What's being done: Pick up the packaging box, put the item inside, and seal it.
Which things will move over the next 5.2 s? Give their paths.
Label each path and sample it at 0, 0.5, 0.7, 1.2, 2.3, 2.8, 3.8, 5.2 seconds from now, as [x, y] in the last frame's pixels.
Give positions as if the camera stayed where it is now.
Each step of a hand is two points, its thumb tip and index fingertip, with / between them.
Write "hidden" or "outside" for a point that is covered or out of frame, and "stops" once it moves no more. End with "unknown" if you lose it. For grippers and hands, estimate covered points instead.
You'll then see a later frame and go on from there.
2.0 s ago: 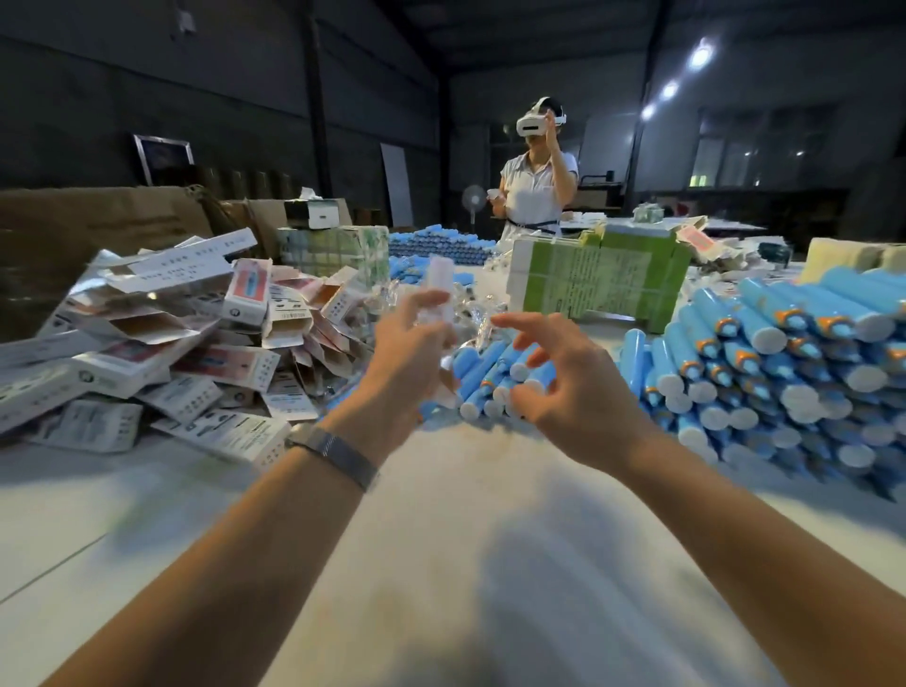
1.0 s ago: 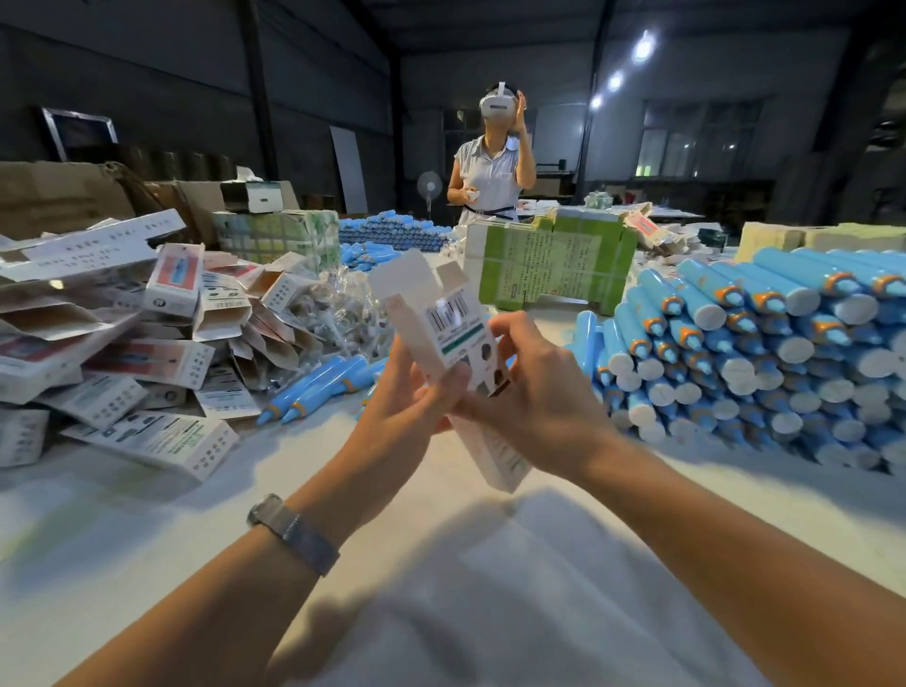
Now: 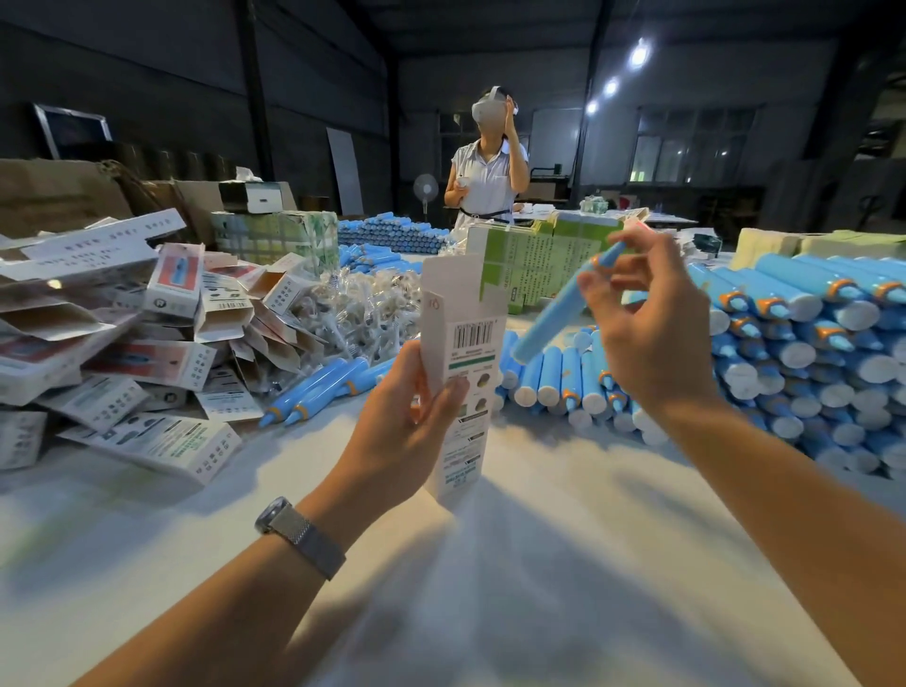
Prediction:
white printed packaging box: [462, 390] [476, 374] [480, 378] [472, 375] [324, 320] [367, 339] [463, 369] [503, 434]
blue electric toothbrush handle: [566, 305] [596, 237] [561, 272] hidden hidden [362, 361] hidden hidden
left hand: [458, 381]/[463, 359] [475, 396]/[463, 384] [475, 397]/[469, 378] [472, 388]/[464, 374] [343, 351]/[316, 351] [389, 351]/[366, 324] [477, 394]/[470, 373] [510, 407]/[483, 331]
right hand: [583, 267]/[606, 243] [665, 154]/[720, 117] [582, 212]/[624, 172] [512, 324]/[512, 322] [391, 344]/[395, 348] [405, 234]/[406, 242] [463, 330]/[469, 307] [526, 361]/[543, 304]

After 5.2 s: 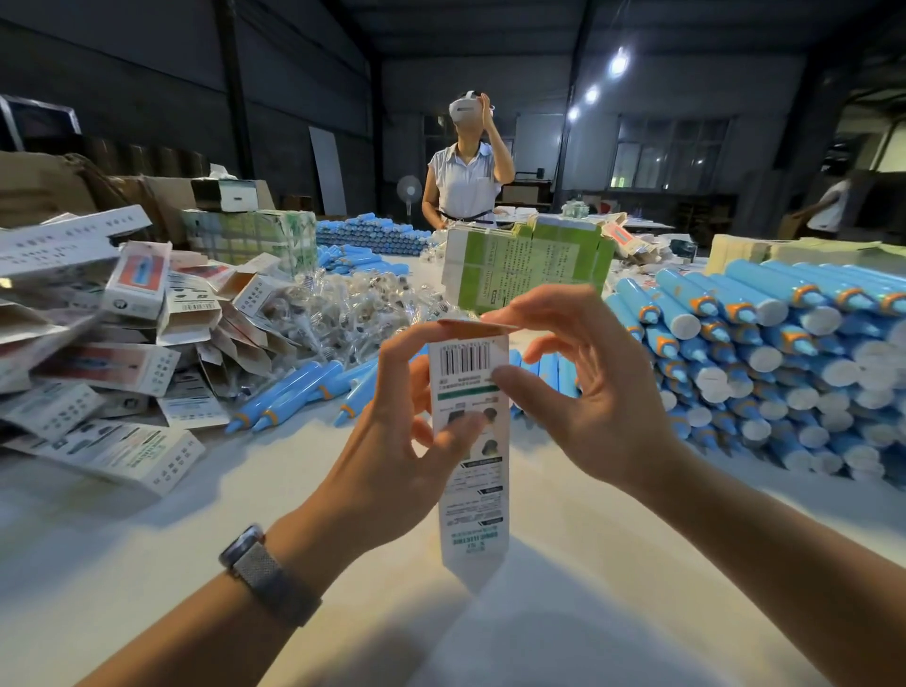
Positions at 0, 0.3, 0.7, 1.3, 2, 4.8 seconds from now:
white printed packaging box: [471, 442] [477, 448] [487, 446] [490, 453] [499, 445] hidden
left hand: [480, 413]/[450, 336] [489, 423]/[465, 336] [501, 431]/[452, 345] [501, 429]/[457, 344] [510, 438]/[475, 325] unknown
right hand: [496, 367]/[512, 308] [501, 359]/[495, 344] [497, 374]/[501, 358] [482, 372]/[483, 350] [502, 352]/[502, 349] unknown

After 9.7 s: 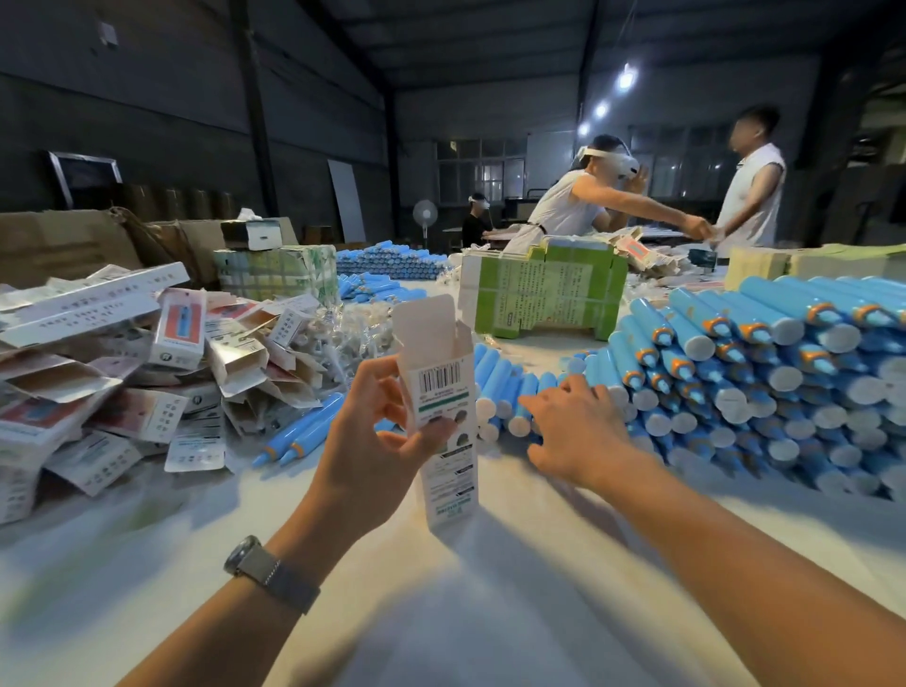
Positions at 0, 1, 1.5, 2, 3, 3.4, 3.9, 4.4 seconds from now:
white printed packaging box: [443, 425] [439, 415] [414, 410] [427, 419] [347, 368] [277, 361] [254, 350] [253, 344]
blue electric toothbrush handle: hidden hidden [493, 279] [500, 297] hidden hidden hidden hidden
left hand: [450, 419]/[421, 378] [453, 428]/[428, 380] [438, 418]/[412, 370] [459, 430]/[438, 380] [383, 401]/[358, 370] [323, 385]/[295, 356] [329, 384]/[302, 355] [331, 386]/[303, 355]
right hand: [532, 439]/[523, 404] [540, 360]/[562, 367] [480, 317]/[486, 294] [455, 289]/[487, 242] [430, 341]/[419, 336] [384, 375]/[380, 357] [388, 367]/[385, 361] [379, 372]/[373, 375]

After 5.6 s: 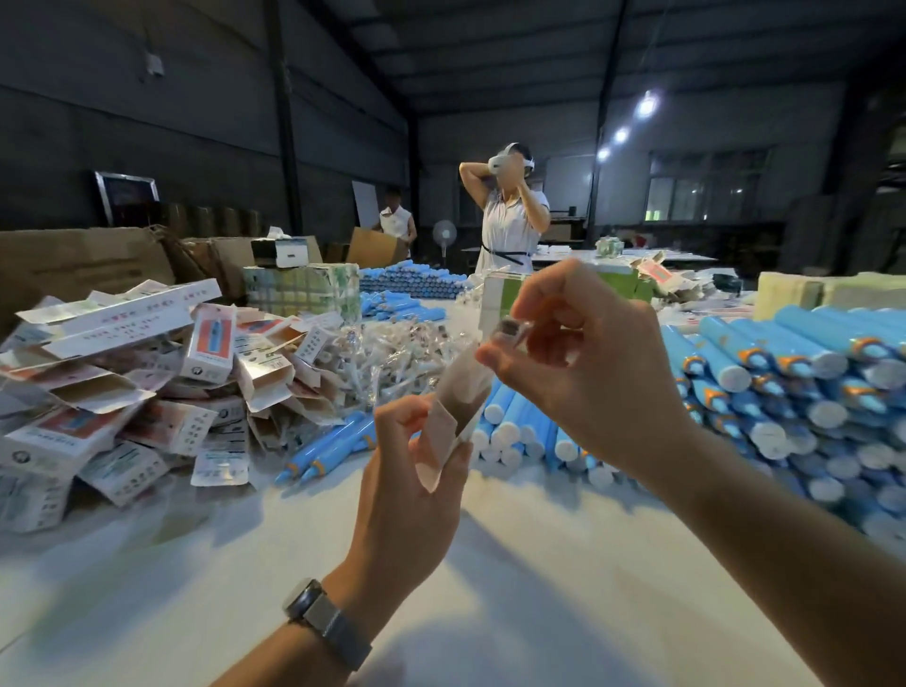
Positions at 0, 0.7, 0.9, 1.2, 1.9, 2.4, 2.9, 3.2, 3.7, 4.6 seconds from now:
white printed packaging box: [450, 418] [471, 466] [476, 476] [484, 487] [486, 496] [493, 499] [498, 498] [499, 499] [496, 500] [494, 508]
left hand: [470, 442]/[442, 422] [485, 446]/[438, 369] [488, 452]/[456, 387] [496, 456]/[474, 393] [503, 463]/[470, 382] [512, 469]/[477, 379] [517, 474]/[484, 373] [523, 483]/[492, 374] [511, 472]/[493, 396] [523, 481]/[493, 420]
right hand: [476, 350]/[518, 319] [476, 395]/[481, 348] [485, 399]/[485, 356] [496, 408]/[490, 387] [493, 403]/[483, 401] [490, 417]/[481, 398] [498, 402]/[498, 401] [500, 400]/[510, 402] [514, 398]/[520, 397] [514, 418]/[513, 420]

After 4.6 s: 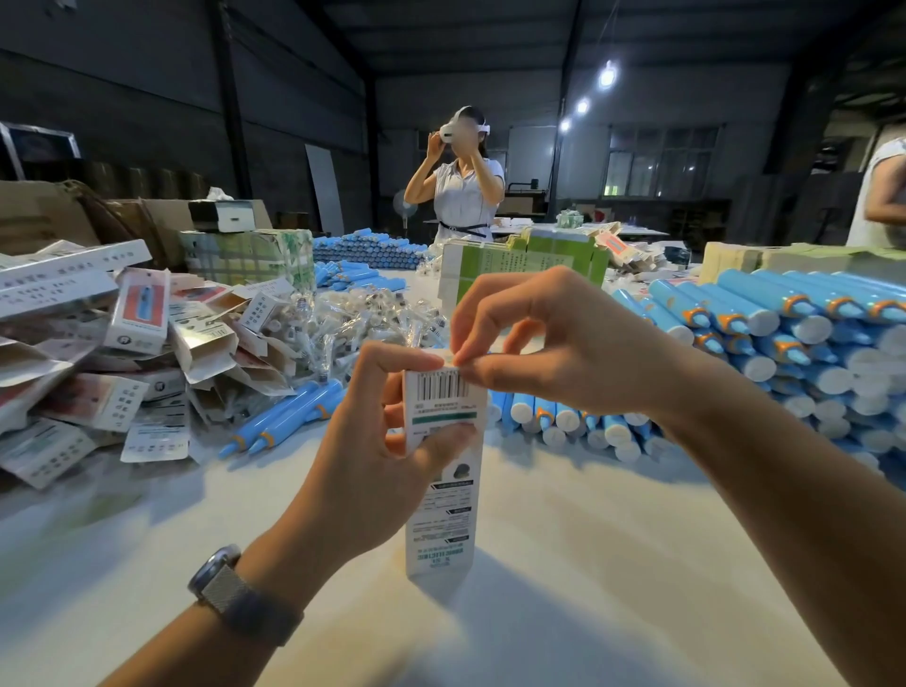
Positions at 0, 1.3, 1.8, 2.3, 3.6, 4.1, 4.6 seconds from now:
white printed packaging box: [443, 465] hidden hidden outside hidden hidden hidden
white printed packaging box: hidden hidden hidden hidden [210, 302] [410, 401] [427, 424]

